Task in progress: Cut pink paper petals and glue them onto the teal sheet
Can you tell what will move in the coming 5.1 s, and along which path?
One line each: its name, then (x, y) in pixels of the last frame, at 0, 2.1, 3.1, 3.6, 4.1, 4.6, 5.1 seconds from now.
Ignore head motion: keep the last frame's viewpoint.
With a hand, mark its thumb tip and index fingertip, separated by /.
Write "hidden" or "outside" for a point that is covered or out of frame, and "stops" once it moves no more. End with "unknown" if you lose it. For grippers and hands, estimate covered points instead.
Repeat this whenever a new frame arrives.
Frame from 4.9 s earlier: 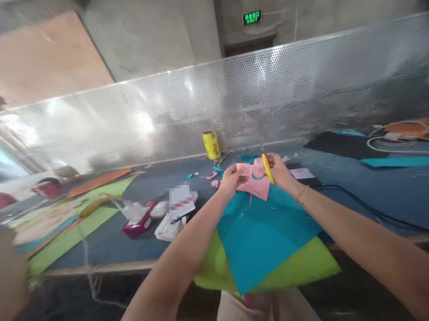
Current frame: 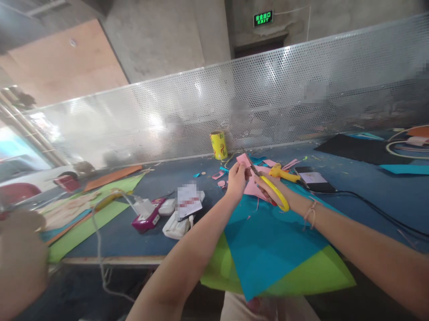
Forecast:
scissors with yellow and red handles: (266, 183) (271, 180) (272, 180) (275, 169) (273, 165) (269, 169) (277, 172)
small pink paper piece: (243, 161) (248, 162) (248, 162) (254, 166) (260, 172) (261, 172) (250, 164)
left hand: (243, 162)/(247, 171) (253, 164)/(253, 172) (253, 165)/(253, 172) (254, 173)/(253, 179) (258, 180)/(256, 184) (263, 181)/(264, 185) (250, 169)/(250, 173)
right hand: (253, 177)/(256, 184) (256, 175)/(263, 181) (257, 172)/(264, 182) (264, 171)/(269, 166) (266, 173)/(265, 161) (265, 177)/(262, 166) (276, 171)/(279, 167)

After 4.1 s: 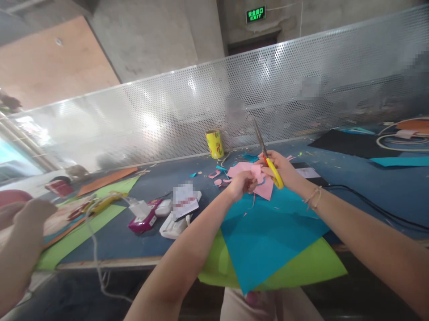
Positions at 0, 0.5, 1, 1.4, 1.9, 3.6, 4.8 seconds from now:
scissors with yellow and red handles: (269, 162) (265, 166) (273, 169) (268, 182) (266, 181) (277, 198) (277, 198)
yellow hot glue gun: (273, 168) (273, 168) (273, 168) (273, 168) (273, 168) (277, 157) (271, 161)
small pink paper piece: (255, 169) (257, 170) (245, 162) (242, 164) (251, 176) hidden hidden
left hand: (254, 177)/(252, 181) (259, 179)/(260, 182) (246, 167)/(246, 170) (239, 169)/(241, 172) (248, 179)/(247, 184) (250, 169)/(249, 170) (244, 171)/(246, 166)
right hand: (261, 170)/(260, 158) (261, 174)/(257, 163) (271, 168)/(274, 164) (268, 179)/(271, 181) (267, 177)/(263, 178) (282, 168)/(280, 162) (269, 169)/(271, 167)

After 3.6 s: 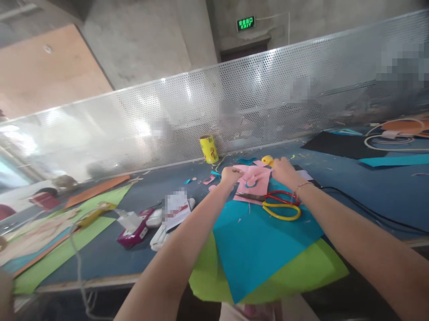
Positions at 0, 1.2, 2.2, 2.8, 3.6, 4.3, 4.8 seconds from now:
yellow hot glue gun: (268, 161) (263, 165) (261, 169) (261, 169) (262, 170) (263, 178) (263, 178)
left hand: (243, 174)/(243, 174) (238, 176)/(239, 170) (239, 177)/(241, 178) (241, 177)/(245, 179) (241, 178)/(245, 179) (246, 176)/(241, 173) (251, 181)/(241, 181)
right hand: (275, 171)/(274, 165) (262, 173)/(265, 171) (264, 175)/(267, 175) (265, 176)/(267, 175) (267, 177)/(270, 176) (259, 169)/(255, 169) (259, 166)/(257, 167)

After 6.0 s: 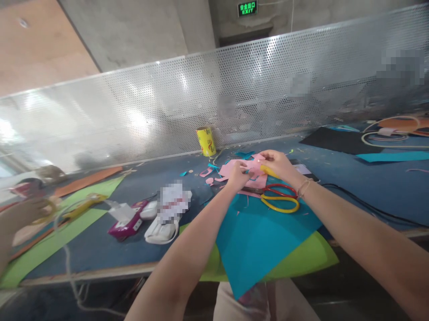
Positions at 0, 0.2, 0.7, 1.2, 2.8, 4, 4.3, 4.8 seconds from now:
left hand: (253, 175)/(246, 168) (254, 174)/(247, 167) (254, 173)/(247, 167) (254, 172)/(248, 166) (243, 165)/(243, 153) (253, 163)/(250, 167) stops

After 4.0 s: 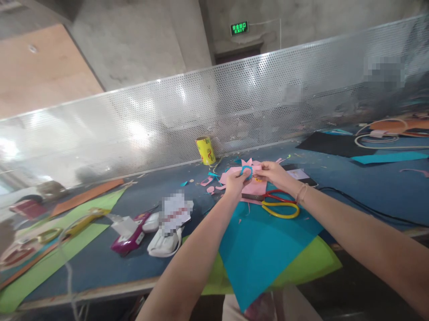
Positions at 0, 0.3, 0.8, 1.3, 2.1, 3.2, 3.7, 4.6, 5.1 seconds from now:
small pink paper piece: (256, 168) (256, 168) (256, 166) (253, 169) hidden hidden hidden hidden (237, 165)
teal paper ring with pink petals: (247, 171) (246, 172) (245, 174) (242, 173) (246, 174) (238, 176) (237, 178) (240, 180) (240, 175)
left hand: (252, 171)/(249, 175) (251, 171)/(248, 171) (250, 172)/(248, 174) (247, 172)/(247, 174) (247, 174)/(249, 170) (245, 177)/(241, 174) (241, 178)/(237, 173) (246, 180)/(240, 178) (241, 173)/(236, 173)
right hand: (254, 173)/(255, 171) (254, 174)/(255, 171) (253, 171)/(253, 170) (254, 177)/(255, 171) (253, 179)/(253, 177) (278, 173)/(290, 162) (286, 180)/(292, 165) (284, 177)/(289, 171) (274, 196)/(276, 191)

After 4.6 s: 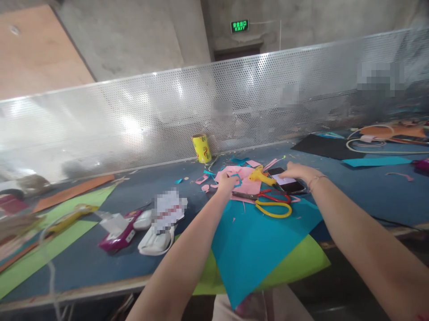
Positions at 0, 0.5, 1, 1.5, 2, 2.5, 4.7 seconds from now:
scissors with yellow and red handles: (263, 202) (263, 202) (262, 190) (255, 172) (255, 175) hidden (256, 194)
small pink paper piece: hidden (233, 164) (212, 162) (217, 157) (225, 155) (229, 156) (226, 160)
teal paper ring with pink petals: (235, 179) (236, 174) (218, 168) (224, 165) (232, 165) (236, 165) (231, 169)
left hand: (241, 180)/(236, 177) (236, 172)/(232, 171) (216, 169)/(213, 165) (220, 164)/(214, 160) (228, 160)/(225, 162) (231, 161)/(228, 163) (227, 163)/(222, 165)
right hand: (278, 177)/(284, 172) (269, 196)/(270, 190) (261, 191)/(263, 188) (250, 172)/(252, 170) (250, 173)/(250, 176) unknown

